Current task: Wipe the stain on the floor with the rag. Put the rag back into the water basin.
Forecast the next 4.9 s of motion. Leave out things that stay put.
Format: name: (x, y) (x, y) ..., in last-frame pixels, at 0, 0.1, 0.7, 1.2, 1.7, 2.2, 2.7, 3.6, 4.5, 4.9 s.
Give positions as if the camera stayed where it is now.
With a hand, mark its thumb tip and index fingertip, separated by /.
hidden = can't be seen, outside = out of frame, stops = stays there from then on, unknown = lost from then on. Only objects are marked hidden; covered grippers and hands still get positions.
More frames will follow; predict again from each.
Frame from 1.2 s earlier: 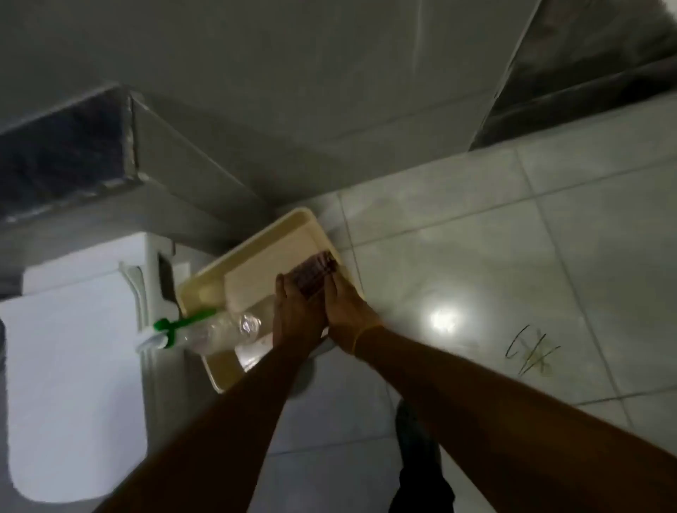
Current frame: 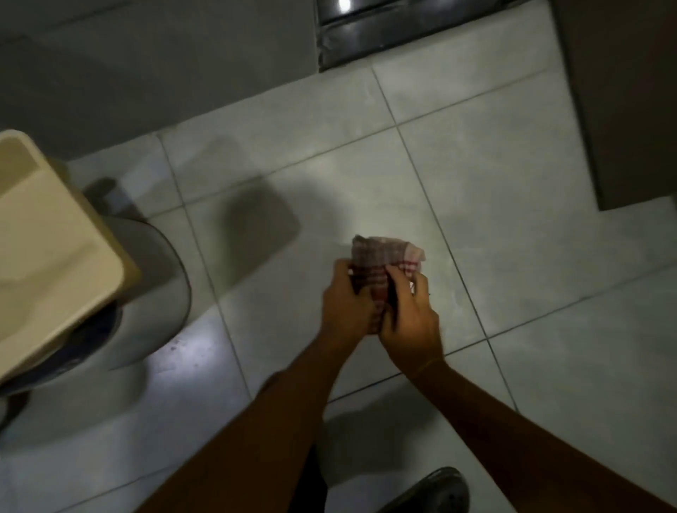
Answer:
red checked rag: (383, 273) (399, 299) (386, 318) (407, 356) (423, 336) (405, 284) (448, 320) (404, 285) (374, 332) (198, 230)
left hand: (375, 283)/(368, 271) (390, 315)/(386, 304) (364, 371)/(349, 342) (364, 373)/(349, 340) (362, 374)/(349, 340) (363, 373)/(349, 340) (362, 371)/(348, 339) (363, 373)/(348, 340) (359, 313)/(353, 314) (160, 210)/(173, 191)
right hand: (382, 300)/(390, 268) (403, 328)/(407, 300) (362, 329)/(378, 299) (388, 375)/(400, 344) (402, 355)/(420, 330) (382, 295)/(402, 271) (422, 325)/(443, 302) (383, 298)/(401, 272) (372, 319)/(384, 309) (214, 225)/(196, 175)

